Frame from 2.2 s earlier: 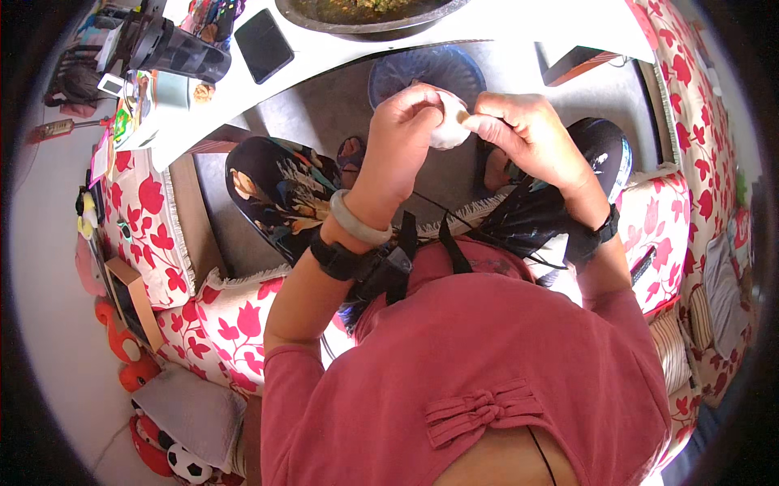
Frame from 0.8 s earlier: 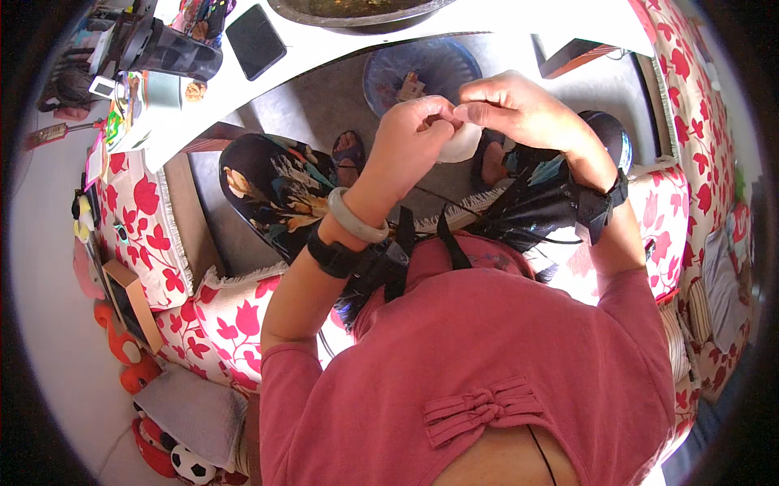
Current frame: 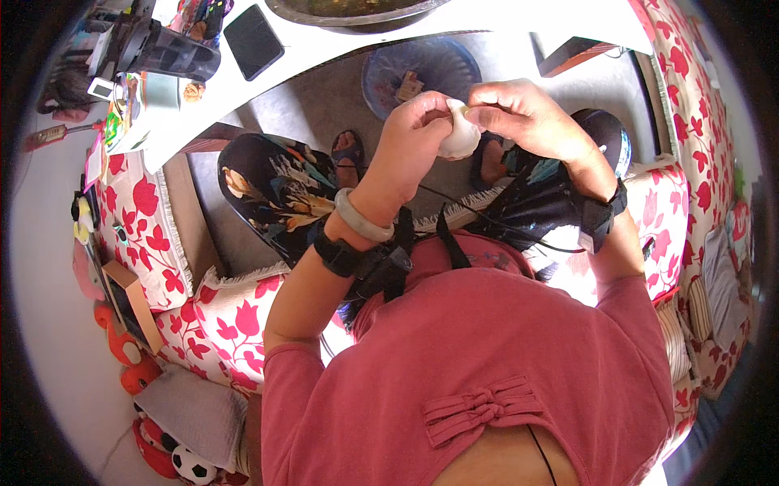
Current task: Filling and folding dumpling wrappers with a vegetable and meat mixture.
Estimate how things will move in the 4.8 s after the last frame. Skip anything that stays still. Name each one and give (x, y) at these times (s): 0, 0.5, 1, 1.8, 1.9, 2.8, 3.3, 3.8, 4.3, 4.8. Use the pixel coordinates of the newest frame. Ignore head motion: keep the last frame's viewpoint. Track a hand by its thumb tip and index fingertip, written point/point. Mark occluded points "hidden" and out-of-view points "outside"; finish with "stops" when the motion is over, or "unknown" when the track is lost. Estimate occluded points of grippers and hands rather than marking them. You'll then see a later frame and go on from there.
white folded dumpling: (459, 134) (460, 131) (457, 126) (450, 103) (451, 100) (441, 89) (439, 84) (444, 88) (445, 93) (449, 98)
left hand: (449, 122)/(459, 112) (452, 125)/(466, 105) (451, 125)/(464, 100) (457, 110)/(459, 83) (456, 108)/(458, 81) (448, 96)/(446, 71) (444, 94)/(437, 61) (451, 94)/(446, 63) (449, 97)/(444, 63) (455, 101)/(457, 73)
right hand: (468, 116)/(486, 125) (473, 115)/(487, 126) (476, 121)/(479, 131) (473, 134)/(474, 135) (472, 134)/(473, 134) (465, 129)/(470, 110) (467, 123)/(475, 112) (476, 112)/(479, 98) (486, 111)/(493, 103) (480, 113)/(486, 103)

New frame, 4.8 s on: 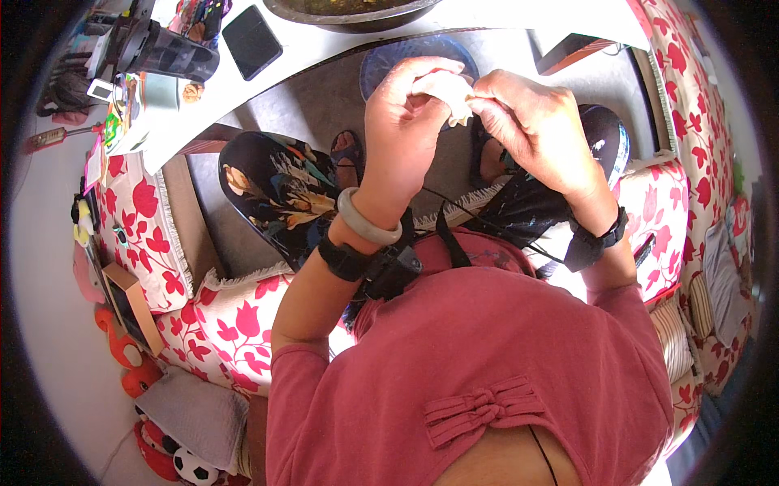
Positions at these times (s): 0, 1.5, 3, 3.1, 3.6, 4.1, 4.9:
white folded dumpling: (447, 94) (446, 109) (455, 128) (458, 130) (460, 133) (461, 134) (464, 140)
left hand: (453, 96)/(455, 68) (442, 107)/(447, 88) (448, 115)/(463, 110) (448, 116)/(464, 111) (454, 118)/(468, 111) (454, 118)/(467, 108) (455, 124)/(463, 111)
right hand: (478, 108)/(484, 98) (479, 126)/(480, 113) (478, 126)/(484, 116) (477, 126)/(486, 119) (482, 116)/(480, 111) (481, 120)/(488, 118) (475, 122)/(475, 120)

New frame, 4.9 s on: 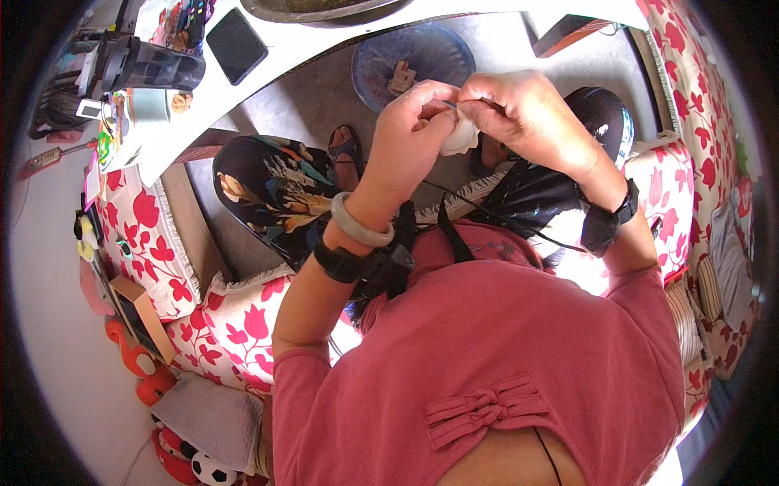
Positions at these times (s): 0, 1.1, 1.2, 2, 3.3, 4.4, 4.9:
white folded dumpling: (460, 131) (477, 50) (494, 30) hidden hidden hidden hidden
left hand: (450, 115)/(458, 100) (464, 62)/(455, 38) (449, 62)/(444, 40) (392, 80)/(394, 75) (404, 88)/(407, 84) (413, 87)/(417, 83) (416, 87)/(420, 82)
right hand: (470, 111)/(470, 109) (483, 50)/(471, 39) (496, 27)/(483, 18) unknown

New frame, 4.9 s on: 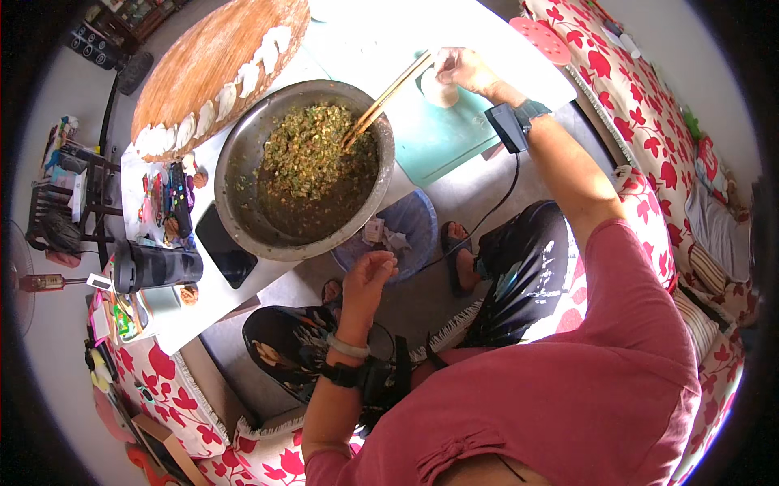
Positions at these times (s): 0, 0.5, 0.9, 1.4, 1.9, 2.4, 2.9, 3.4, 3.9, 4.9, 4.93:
round dumpling wrapper: (438, 87) (438, 88) (441, 85) (441, 81) (439, 41) (427, 27) (408, 49) (445, 58) (440, 58) (390, 280) (388, 283)
left hand: (388, 264)/(390, 256) (387, 264)/(389, 258) (387, 261)/(389, 255) (388, 263)/(389, 256) (387, 263)/(388, 257) (388, 261)/(391, 258) (392, 262)/(393, 257) (392, 262)/(393, 255) (391, 263)/(391, 257) (362, 256)/(395, 232) (359, 258)/(389, 235)
right hand: (438, 78)/(437, 71) (445, 83)/(435, 78) (456, 95)/(449, 91) (448, 81)/(444, 80) (449, 32)/(447, 36) (425, 22)/(424, 20) (418, 56)/(406, 48) (451, 51)/(453, 43) (443, 59)/(460, 59) (398, 249)/(411, 246) (395, 253)/(407, 249)

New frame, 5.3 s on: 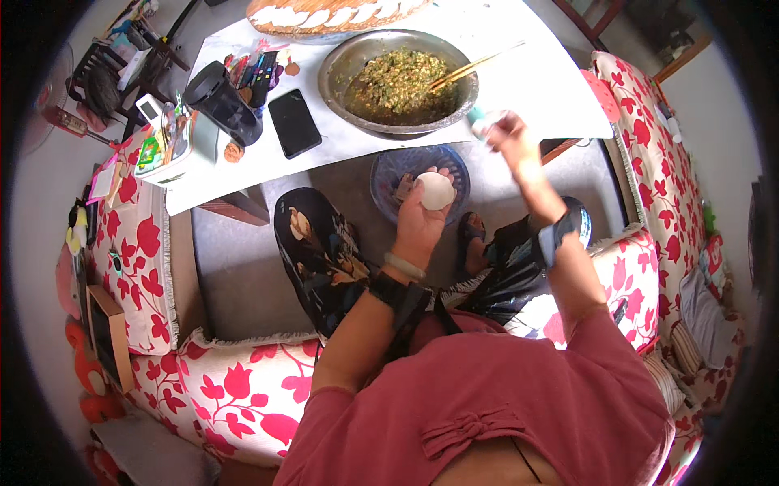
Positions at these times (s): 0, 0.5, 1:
round dumpling wrapper: (435, 191) (426, 200) (368, 83)
left hand: (417, 180)/(433, 170) (412, 187)/(423, 179) (360, 73)/(378, 59)
right hand: (479, 130)/(487, 124) (470, 45)/(473, 55) (478, 43)/(467, 52)

